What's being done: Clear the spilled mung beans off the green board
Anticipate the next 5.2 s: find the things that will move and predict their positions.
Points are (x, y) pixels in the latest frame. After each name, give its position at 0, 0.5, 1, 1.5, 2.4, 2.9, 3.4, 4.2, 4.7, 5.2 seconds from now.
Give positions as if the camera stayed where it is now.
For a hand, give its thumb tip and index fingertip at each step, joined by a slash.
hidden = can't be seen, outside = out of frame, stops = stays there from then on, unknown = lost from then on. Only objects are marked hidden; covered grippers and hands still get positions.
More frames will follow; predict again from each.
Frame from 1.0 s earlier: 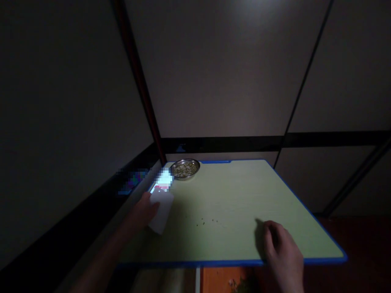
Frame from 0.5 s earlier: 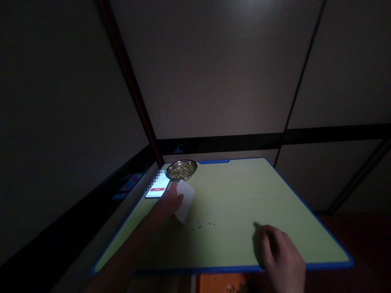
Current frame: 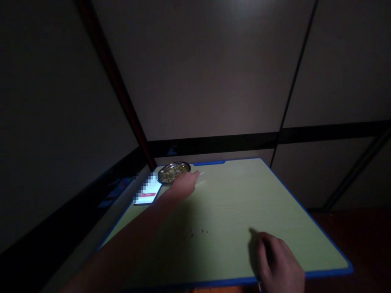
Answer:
white plastic scraper: (198, 177) (190, 210) (146, 244) (194, 215) (210, 224) (180, 197) (184, 206) (189, 221) stops
spilled mung beans: (195, 233) (195, 233) (195, 233) (203, 230) (199, 227) (196, 226) (196, 226) (198, 229) stops
left hand: (196, 181)/(197, 178) (176, 217)/(185, 208) (142, 234)/(143, 212) (189, 209)/(192, 196) (208, 213)/(210, 204) (180, 190)/(183, 180) unknown

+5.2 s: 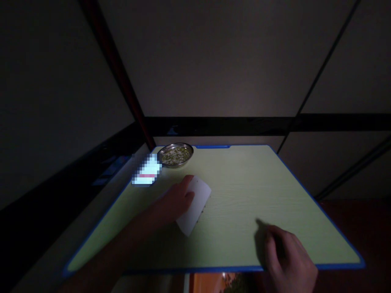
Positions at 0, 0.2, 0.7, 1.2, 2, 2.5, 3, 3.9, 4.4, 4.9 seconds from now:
white plastic scraper: (194, 206) (193, 205) (195, 205) (205, 203) (226, 197) (200, 194) (207, 188) (220, 179) (211, 201) (217, 208)
spilled mung beans: (202, 214) (202, 214) (203, 213) (211, 213) (230, 218) stops
left hand: (192, 193)/(194, 181) (192, 192)/(194, 179) (193, 192)/(196, 181) (202, 192)/(204, 181) (222, 185)/(225, 176) (195, 182)/(199, 173) unknown
right hand: (268, 237)/(268, 230) (268, 237)/(268, 230) (269, 237)/(268, 231) (269, 237)/(268, 231) (269, 237)/(267, 230) (268, 237)/(268, 230) (268, 238)/(269, 230) (268, 236)/(269, 229) (268, 238)/(269, 230) (229, 214)/(227, 196)

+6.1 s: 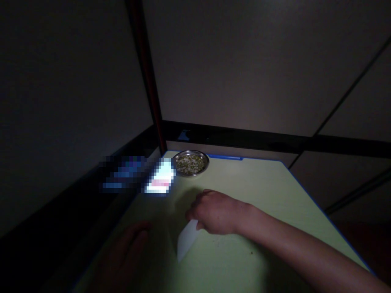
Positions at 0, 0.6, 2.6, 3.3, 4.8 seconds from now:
white plastic scraper: (188, 237) (187, 196) (245, 193) (262, 214) (214, 229)
left hand: (143, 233)/(148, 226) (145, 229)/(146, 224) (147, 222)/(147, 217) (149, 222)/(148, 217) (149, 227)/(148, 219)
right hand: (197, 230)/(189, 223) (184, 190)/(185, 180) (246, 186)/(249, 183) (267, 206)/(267, 203) (216, 219)/(216, 214)

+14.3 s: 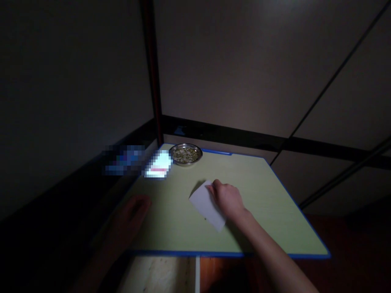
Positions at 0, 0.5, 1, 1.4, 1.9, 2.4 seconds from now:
white plastic scraper: (208, 205) (198, 225) (215, 237) (246, 209) (196, 216) (177, 232)
spilled mung beans: (205, 219) (205, 241) hidden hidden hidden hidden
right hand: (209, 186)/(215, 190) (185, 212)/(197, 204) (203, 221)/(213, 216) (252, 188)/(253, 195) (200, 194)/(204, 197) (169, 210)/(177, 211)

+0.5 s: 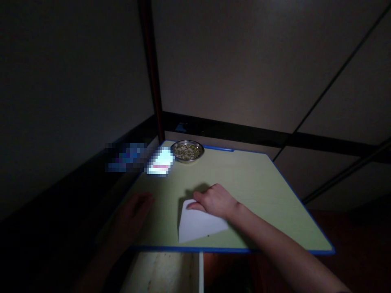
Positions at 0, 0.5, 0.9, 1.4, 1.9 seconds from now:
white plastic scraper: (200, 221) (218, 232) (249, 205) (199, 212) (180, 228)
right hand: (188, 208)/(199, 200) (206, 217)/(215, 212) (254, 184)/(256, 191) (202, 190)/(207, 193) (172, 207)/(180, 207)

